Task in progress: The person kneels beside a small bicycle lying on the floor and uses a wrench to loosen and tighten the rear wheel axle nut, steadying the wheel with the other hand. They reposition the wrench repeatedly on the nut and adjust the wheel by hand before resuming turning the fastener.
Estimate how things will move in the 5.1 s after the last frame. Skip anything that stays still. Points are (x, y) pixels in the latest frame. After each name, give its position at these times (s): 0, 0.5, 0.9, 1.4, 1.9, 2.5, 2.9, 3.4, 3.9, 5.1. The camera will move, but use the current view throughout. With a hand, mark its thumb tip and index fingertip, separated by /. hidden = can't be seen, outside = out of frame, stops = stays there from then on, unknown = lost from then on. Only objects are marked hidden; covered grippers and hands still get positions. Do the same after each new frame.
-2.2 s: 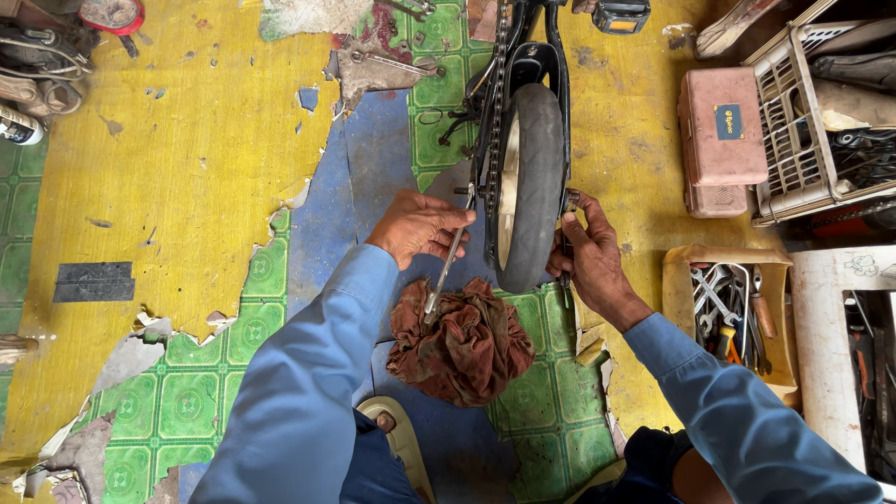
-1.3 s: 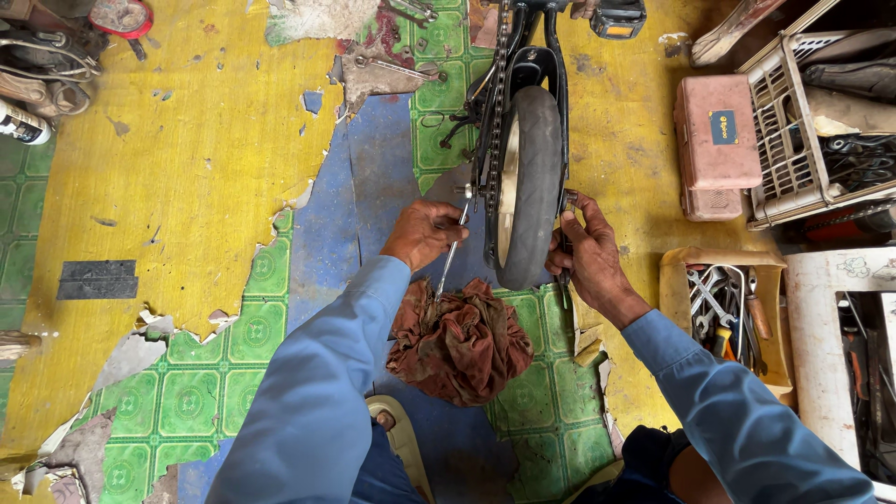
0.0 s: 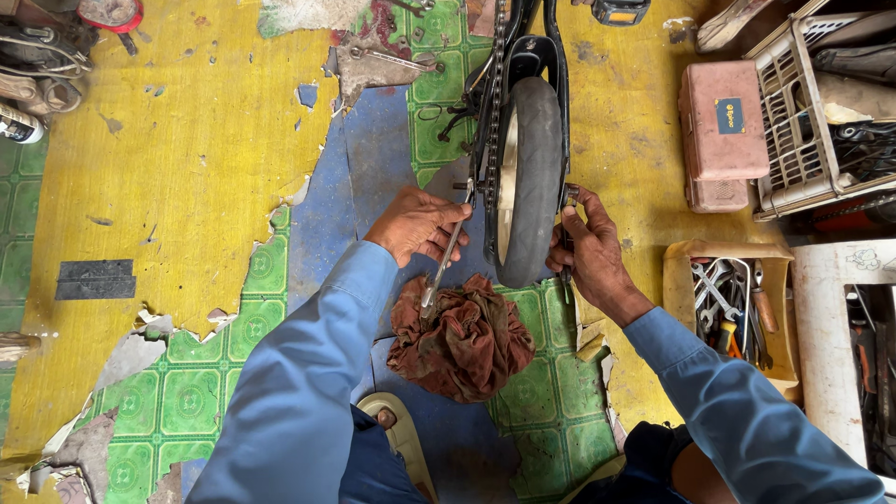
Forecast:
silver combination wrench: (449, 248) (454, 251) (461, 226) (454, 235) (449, 250) (441, 240) (453, 244) (453, 242) (460, 238) (456, 253)
left hand: (470, 209)/(467, 221) (476, 222)/(474, 218) (475, 216)/(475, 198) (466, 219)/(465, 207) (472, 212)/(469, 222) (468, 211)/(466, 200) (475, 213)/(475, 209) (467, 212)/(470, 215) (480, 220)/(476, 211) (471, 220)/(467, 220)

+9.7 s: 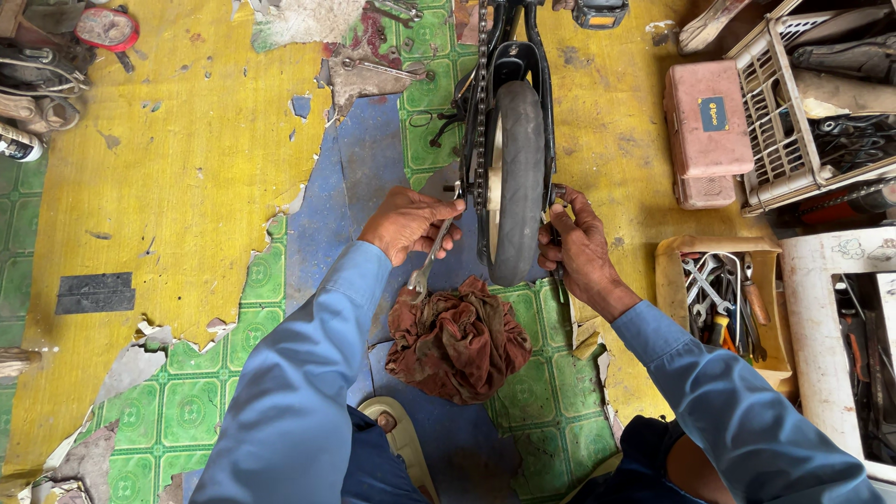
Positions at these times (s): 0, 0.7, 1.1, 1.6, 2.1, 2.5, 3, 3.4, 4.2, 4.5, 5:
silver combination wrench: (438, 241) (445, 252) (452, 237) (447, 249) (437, 240) (439, 237) (437, 234) (444, 244) (450, 252) (454, 232) (446, 252)
left hand: (463, 205)/(459, 217) (464, 220)/(466, 222) (471, 220)/(469, 200) (469, 226)/(468, 217) (458, 207)/(456, 216) (459, 203)/(456, 214) (459, 197)/(457, 211) (460, 209)/(458, 221) (465, 226)/(468, 220) (468, 220)/(466, 203) (468, 230)/(470, 226)

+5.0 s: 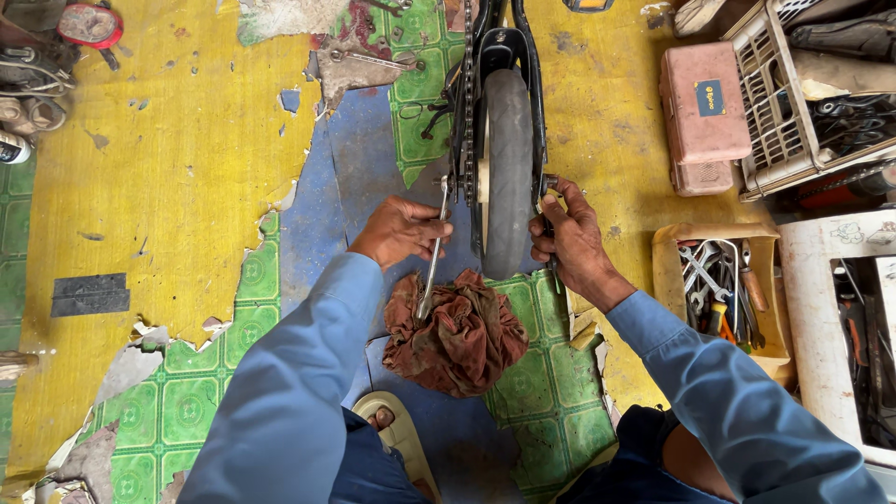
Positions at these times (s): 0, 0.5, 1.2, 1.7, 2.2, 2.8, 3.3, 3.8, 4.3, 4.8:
silver combination wrench: (435, 246) (432, 243) (431, 231) (429, 230) (431, 236) (447, 236) (437, 245) (434, 245) (431, 232) (429, 231)
left hand: (457, 223)/(459, 219) (449, 209)/(449, 215) (447, 196)/(446, 207) (448, 197)/(445, 209) (450, 198)/(447, 210) (469, 217)/(466, 215) (463, 220)/(461, 217) (456, 208)/(453, 220) (457, 192)/(454, 208) (456, 187)/(455, 205)

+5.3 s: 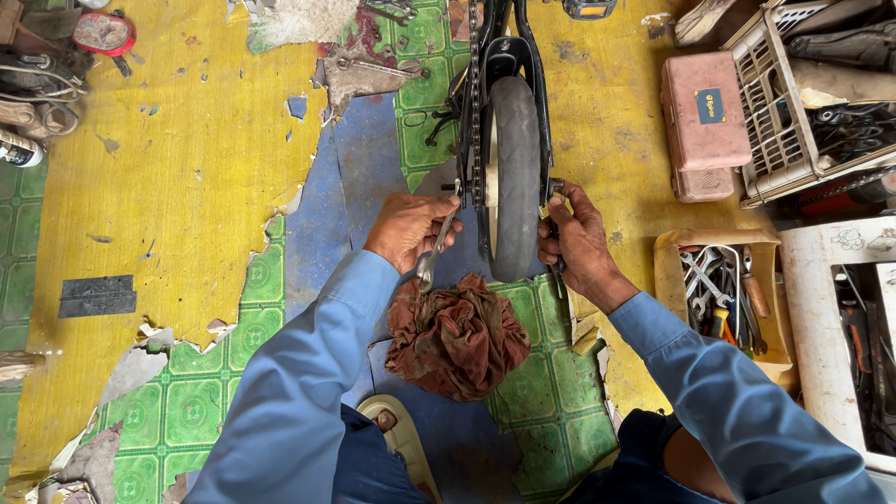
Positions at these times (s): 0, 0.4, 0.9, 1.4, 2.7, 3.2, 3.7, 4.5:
left hand: (457, 200)/(460, 208) (472, 218)/(469, 213) (469, 217)/(467, 202) (462, 218)/(463, 220) (456, 191)/(452, 207) (459, 203)/(463, 215) (465, 208)/(469, 206) (466, 209)/(470, 196)

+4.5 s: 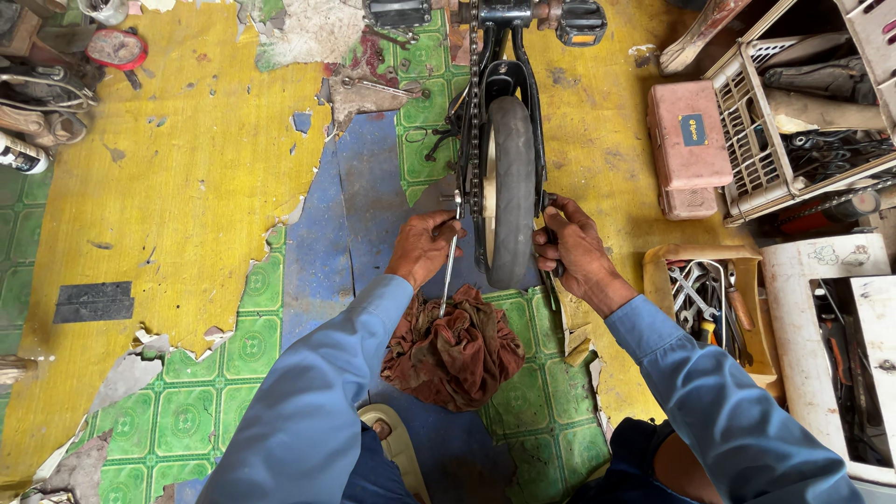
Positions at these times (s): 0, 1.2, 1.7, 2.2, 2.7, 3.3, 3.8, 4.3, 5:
silver combination wrench: (451, 253) (417, 174) (431, 165) (405, 202) (411, 256) (429, 254) (434, 258) (436, 246) (455, 219)
left hand: (465, 217)/(469, 206) (453, 90)/(452, 119) (482, 107)/(458, 125) (429, 119)/(415, 143) (450, 205)/(450, 216) (455, 209)/(460, 222) (459, 208)/(465, 216) stops

